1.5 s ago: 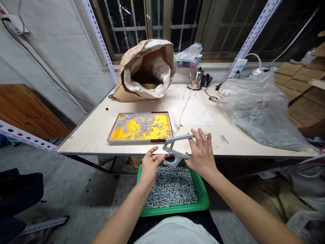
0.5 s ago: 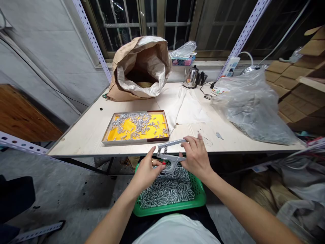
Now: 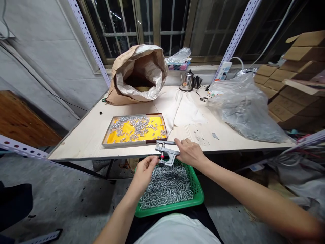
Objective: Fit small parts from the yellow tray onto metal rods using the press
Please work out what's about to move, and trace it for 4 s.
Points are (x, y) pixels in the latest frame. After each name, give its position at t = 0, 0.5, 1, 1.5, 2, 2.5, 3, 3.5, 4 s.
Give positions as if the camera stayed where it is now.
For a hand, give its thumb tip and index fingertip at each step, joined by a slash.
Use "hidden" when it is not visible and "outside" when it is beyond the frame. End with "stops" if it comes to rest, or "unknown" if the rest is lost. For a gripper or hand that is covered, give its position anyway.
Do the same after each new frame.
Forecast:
grey metal hand press pliers: (168, 152) (170, 160) (184, 163) (179, 161) (168, 155) (169, 159) (170, 160) (169, 160) (170, 154)
left hand: (159, 158)/(160, 159) (157, 165)/(158, 168) (129, 137)/(132, 137) (131, 133)/(130, 133) (161, 161)/(159, 163) (164, 172)/(162, 172) (168, 173)/(167, 170) (168, 170)/(164, 172) (157, 152)/(159, 161)
right hand: (176, 152)/(179, 147) (181, 158)/(181, 146) (193, 162)/(193, 151) (187, 158)/(187, 148) (180, 152)/(177, 139) (181, 158)/(178, 142) (181, 160)/(180, 142) (180, 157)/(180, 147) (180, 153)/(181, 151)

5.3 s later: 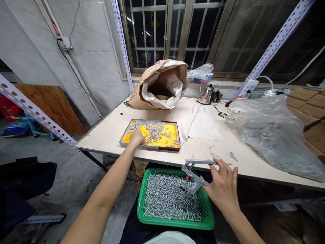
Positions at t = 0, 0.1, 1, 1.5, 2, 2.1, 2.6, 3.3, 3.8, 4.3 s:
grey metal hand press pliers: (195, 176) (194, 174) (184, 172) (185, 169) (185, 168) (184, 168) (182, 168) (177, 166) (176, 173) (191, 181)
left hand: (143, 136)/(143, 136) (143, 136)/(144, 136) (176, 180)/(175, 182) (178, 177)/(176, 179) (177, 176)/(176, 178) (177, 178)/(175, 179) (175, 180)/(173, 179) (163, 165)/(167, 169) (170, 179)/(167, 183) (141, 139)/(142, 140)
right hand: (204, 174)/(208, 165) (204, 173)/(207, 163) (195, 174)/(195, 158) (194, 174)/(199, 156) (195, 173)/(199, 155) (194, 173)/(198, 156) (193, 171)/(195, 155) (187, 167)/(189, 166) (186, 171)/(188, 160) (202, 180)/(204, 168)

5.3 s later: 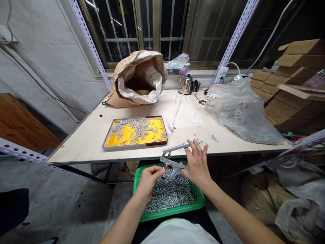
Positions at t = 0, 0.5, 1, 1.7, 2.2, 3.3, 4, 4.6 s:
grey metal hand press pliers: (173, 162) (172, 166) (169, 161) (171, 169) (182, 172) (172, 163) (172, 169) (172, 170)
left hand: (166, 170)/(164, 171) (167, 175)/(165, 179) (150, 163)/(155, 165) (151, 171)/(151, 177) (121, 134)/(123, 134) (166, 171)/(164, 174) (168, 180)/(165, 183) (169, 181)/(166, 183)
right hand: (184, 161)/(183, 150) (182, 163)/(182, 152) (179, 161)/(180, 161) (181, 167)/(181, 156) (192, 170)/(192, 159) (183, 161)/(182, 151) (184, 166)/(182, 153) (181, 163)/(180, 155)

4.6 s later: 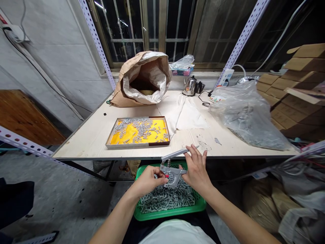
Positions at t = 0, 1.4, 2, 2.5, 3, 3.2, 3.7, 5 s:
grey metal hand press pliers: (173, 170) (181, 170) (185, 172) (175, 161) (171, 165) (171, 165) (173, 170) (169, 166)
left hand: (170, 181)/(167, 183) (159, 177)/(159, 183) (131, 127)/(128, 129) (156, 160)/(155, 161) (165, 175)/(162, 175) (166, 175)/(163, 176) (168, 183)/(166, 182) (166, 175)/(164, 180)
right hand: (183, 164)/(182, 156) (193, 169)/(192, 157) (195, 171)/(196, 160) (186, 158)/(184, 146) (184, 163)/(179, 149) (184, 165)/(181, 150) (187, 170)/(182, 152) (178, 160)/(181, 157)

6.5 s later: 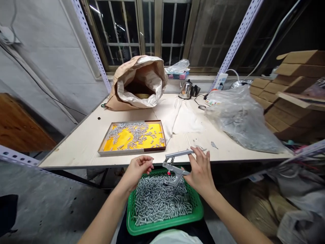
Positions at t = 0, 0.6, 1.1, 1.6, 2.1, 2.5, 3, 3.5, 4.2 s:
grey metal hand press pliers: (176, 168) (172, 174) (172, 172) (167, 172) (186, 178) (185, 178) (176, 164) (169, 171) (168, 175)
left hand: (154, 161)/(153, 159) (167, 187)/(164, 186) (157, 169)/(160, 172) (164, 185)/(161, 187) (144, 170)/(144, 165) (125, 126)/(122, 124) (149, 155)/(147, 154) (164, 185)/(160, 184) (165, 192)/(162, 188)
right hand: (184, 165)/(186, 153) (182, 172)/(182, 158) (182, 173)/(181, 170) (176, 168)/(177, 159) (194, 174)/(197, 163) (191, 175)/(195, 164) (183, 162)/(186, 152) (177, 167)/(177, 156) (178, 169)/(178, 162)

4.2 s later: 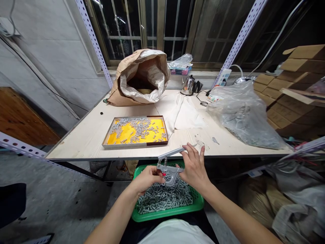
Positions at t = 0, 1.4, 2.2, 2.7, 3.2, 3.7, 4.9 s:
grey metal hand press pliers: (170, 168) (185, 175) (176, 163) (174, 168) (172, 169) (168, 170) (181, 172)
left hand: (167, 182)/(165, 179) (127, 134)/(129, 135) (167, 167)/(164, 171) (166, 177)/(165, 179) (167, 179)/(165, 179) (162, 169)/(163, 180) (128, 128)/(128, 129)
right hand: (180, 162)/(179, 155) (192, 172)/(196, 161) (187, 162)/(187, 150) (185, 167)/(183, 153) (183, 164)/(181, 157) (178, 166)/(178, 163) (191, 169)/(192, 158)

